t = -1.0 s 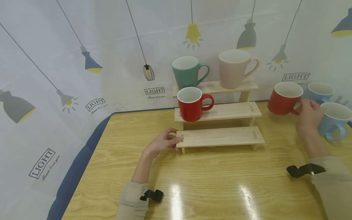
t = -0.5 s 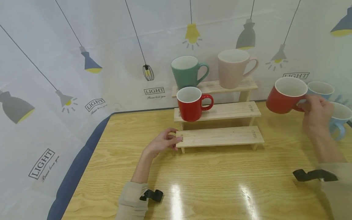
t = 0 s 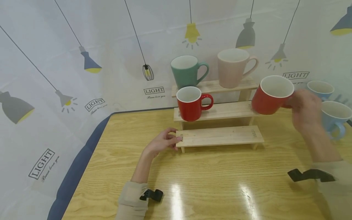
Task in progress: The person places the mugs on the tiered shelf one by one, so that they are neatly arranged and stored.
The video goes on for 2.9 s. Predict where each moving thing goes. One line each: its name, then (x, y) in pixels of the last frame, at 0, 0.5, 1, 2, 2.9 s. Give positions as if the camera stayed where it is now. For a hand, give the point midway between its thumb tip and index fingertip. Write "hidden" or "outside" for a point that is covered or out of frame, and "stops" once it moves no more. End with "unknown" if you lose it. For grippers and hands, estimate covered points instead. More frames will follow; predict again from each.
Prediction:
red mug: (272, 95) (251, 96) (238, 99) stops
right hand: (285, 94) (262, 92) (250, 93) (247, 91) (283, 93)

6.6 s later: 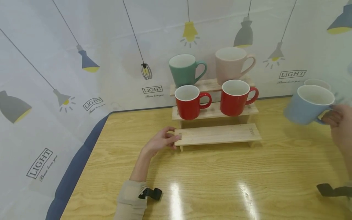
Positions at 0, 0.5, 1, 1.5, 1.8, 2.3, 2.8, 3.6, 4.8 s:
light blue mug: hidden hidden hidden (230, 129) (215, 130) (198, 130) (191, 130) stops

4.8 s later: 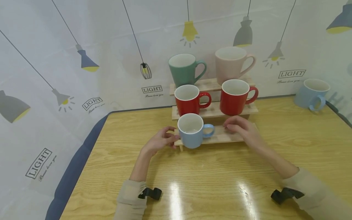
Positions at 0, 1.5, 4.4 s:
right hand: (224, 124) (291, 107) unknown

